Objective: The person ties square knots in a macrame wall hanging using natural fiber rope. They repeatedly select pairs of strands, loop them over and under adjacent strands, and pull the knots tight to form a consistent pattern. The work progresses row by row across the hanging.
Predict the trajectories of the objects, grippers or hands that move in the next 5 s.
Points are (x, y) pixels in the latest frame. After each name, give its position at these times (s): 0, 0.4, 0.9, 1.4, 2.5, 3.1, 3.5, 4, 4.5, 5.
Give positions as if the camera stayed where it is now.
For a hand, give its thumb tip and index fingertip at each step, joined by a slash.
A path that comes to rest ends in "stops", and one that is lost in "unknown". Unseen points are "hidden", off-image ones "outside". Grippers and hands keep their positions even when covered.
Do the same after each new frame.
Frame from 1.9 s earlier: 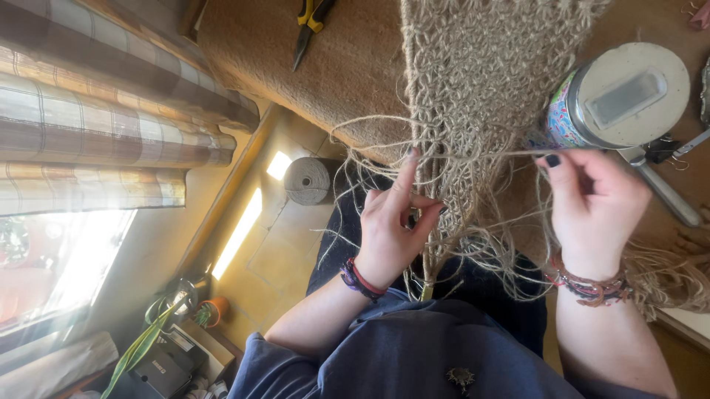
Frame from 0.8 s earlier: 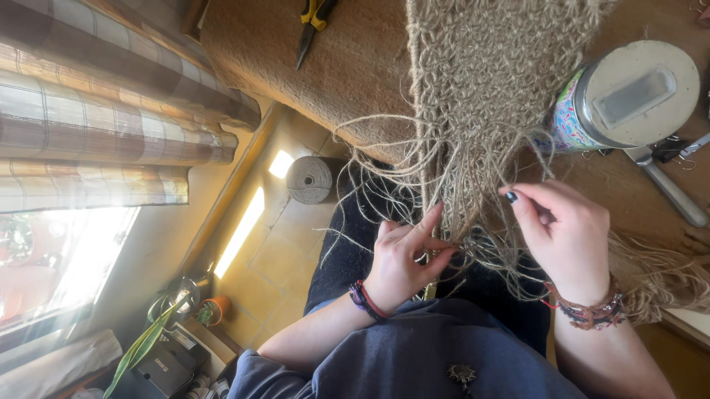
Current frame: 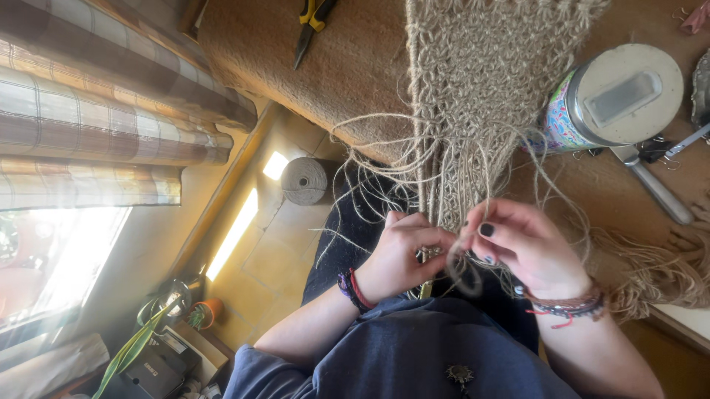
left hand: (455, 257)/(456, 253) (459, 243)/(467, 244) (445, 237)/(460, 250) (439, 232)/(454, 250) (450, 212)/(435, 220) (460, 192)/(445, 201) (446, 191)/(423, 210) (454, 194)/(431, 213) (464, 190)/(464, 198) (459, 214)/(443, 205)
right hand: (482, 228)/(470, 228) (463, 216)/(461, 210) (466, 213)/(463, 213) (462, 202)/(461, 202) (480, 206)/(471, 204) (479, 193)/(480, 191) (651, 206)/(657, 196) (512, 195)/(512, 196) (467, 231)/(458, 228) (442, 241)/(445, 251)

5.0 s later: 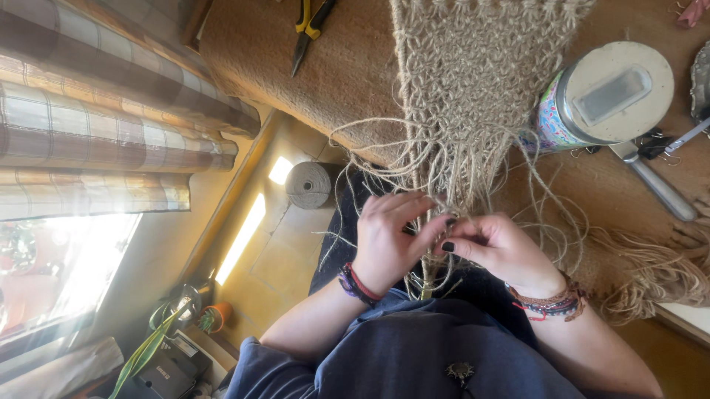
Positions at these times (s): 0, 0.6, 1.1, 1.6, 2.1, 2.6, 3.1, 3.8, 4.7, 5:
left hand: (451, 215)/(436, 207) (443, 208)/(412, 153) (423, 214)/(388, 149) (425, 221)/(424, 198) (353, 196)/(371, 198) (436, 233)/(458, 199) (468, 158)/(485, 157) (450, 173)/(475, 164) (482, 191)/(480, 191) (481, 190)/(480, 193)
right hand: (437, 243)/(440, 253) (555, 136)/(576, 149) (585, 128)/(604, 142) (524, 192)/(527, 198) (481, 218)/(484, 204) (507, 147)/(524, 117) (500, 169)/(505, 155) (530, 205)/(521, 192) (505, 232)/(491, 216) (482, 245)/(472, 242)

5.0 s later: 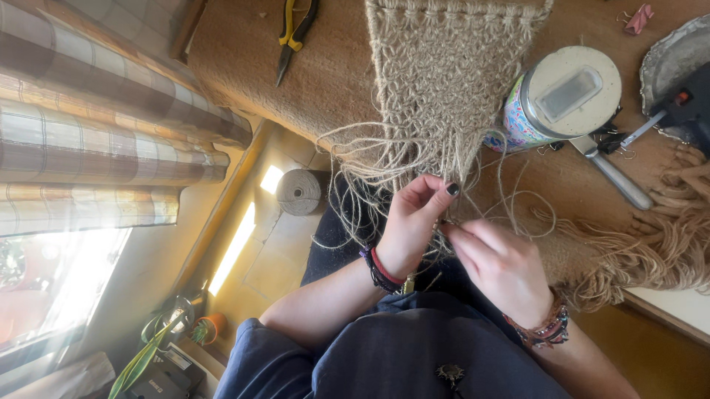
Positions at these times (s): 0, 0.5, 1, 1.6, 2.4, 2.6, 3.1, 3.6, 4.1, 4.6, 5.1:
left hand: (456, 187)/(455, 191) (441, 189)/(444, 186) (446, 194)/(458, 201) (453, 214)/(451, 207) (441, 194)/(454, 181) (441, 196)/(455, 193) (444, 192)/(456, 194) (445, 183)/(442, 171) (371, 195)/(360, 228) (407, 183)/(411, 189) (407, 209)/(400, 198)
right hand: (456, 238)/(447, 236) (475, 174)/(466, 169) (454, 176)/(457, 171) (446, 186)/(446, 182) (478, 204)/(460, 216) (458, 206)/(443, 229) (468, 184)/(452, 174) (454, 185)/(449, 177) (465, 172)/(462, 166) (468, 177)/(465, 169) (446, 210)/(447, 203)

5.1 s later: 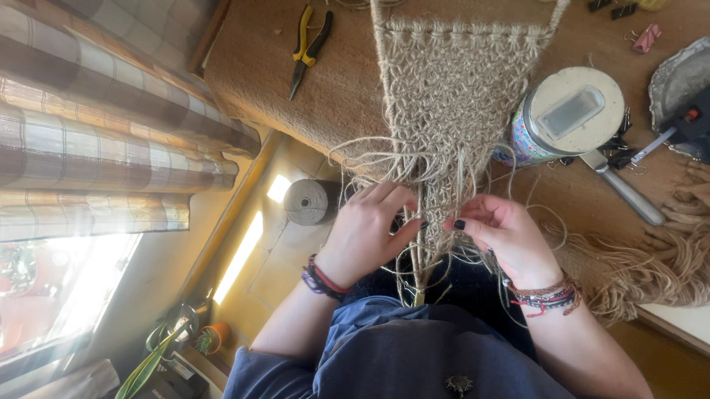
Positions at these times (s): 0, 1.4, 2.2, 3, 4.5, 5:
left hand: (418, 221)/(411, 210) (448, 216)/(438, 179) (445, 217)/(412, 161) (434, 214)/(407, 163) (451, 221)/(450, 215) (449, 206)/(443, 208)
right hand: (456, 222)/(457, 215) (511, 193)/(536, 173) (489, 157)/(499, 177) (496, 162)/(502, 181) (463, 201)/(468, 188) (480, 191)/(487, 174)

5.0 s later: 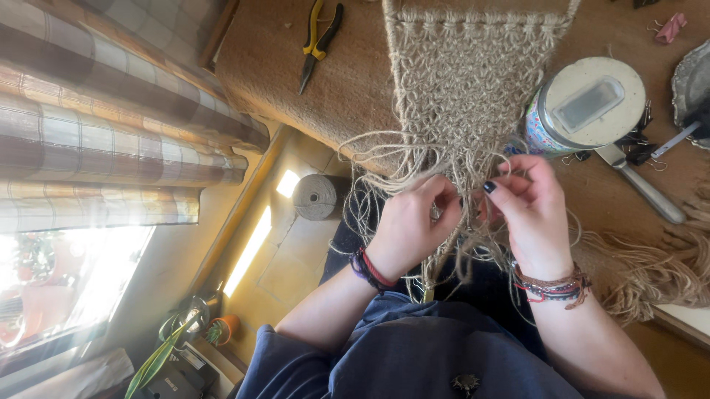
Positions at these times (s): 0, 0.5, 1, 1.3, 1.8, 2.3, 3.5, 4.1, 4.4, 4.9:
left hand: (459, 202)/(454, 203) (455, 204)/(455, 199) (458, 184)/(447, 193) (446, 185)/(438, 194) (457, 187)/(456, 187) (468, 189)/(470, 190) (455, 201)/(433, 161) (434, 206)/(417, 167) (462, 221)/(454, 198) (455, 236)/(473, 239)
right hand: (491, 187)/(499, 169) (483, 194)/(474, 172) (527, 174)/(520, 173) (648, 205)/(646, 191) (513, 187)/(509, 186) (478, 216)/(479, 221) (547, 150)/(573, 175) (565, 151)/(593, 170) (491, 222)/(492, 217) (462, 180)/(483, 140)

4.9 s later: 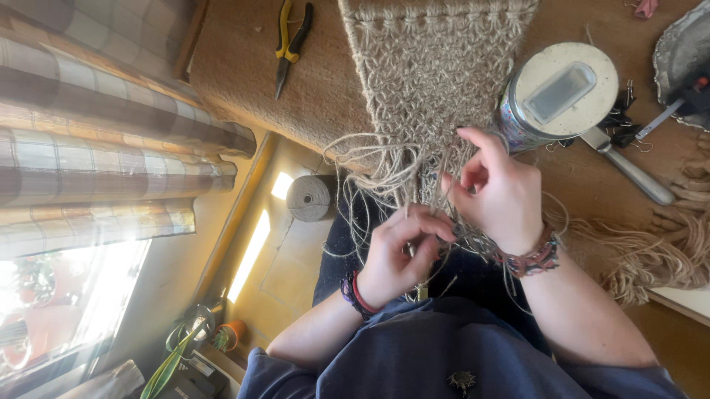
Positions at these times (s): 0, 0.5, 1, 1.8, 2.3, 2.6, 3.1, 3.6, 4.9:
left hand: (437, 235)/(454, 238) (363, 211)/(388, 215) (464, 228)/(472, 181) (484, 169)/(474, 160) (473, 176)/(485, 170) (463, 183)/(462, 177) (447, 185)/(456, 186) (445, 194)/(455, 169) (449, 212)/(453, 228)
right hand: (443, 176)/(461, 134) (479, 149)/(481, 131) (497, 200)/(514, 170) (474, 211)/(473, 206) (482, 208)/(479, 197) (482, 212)/(483, 206) (501, 219)/(503, 225) (493, 224)/(499, 236) (467, 186)/(462, 185)

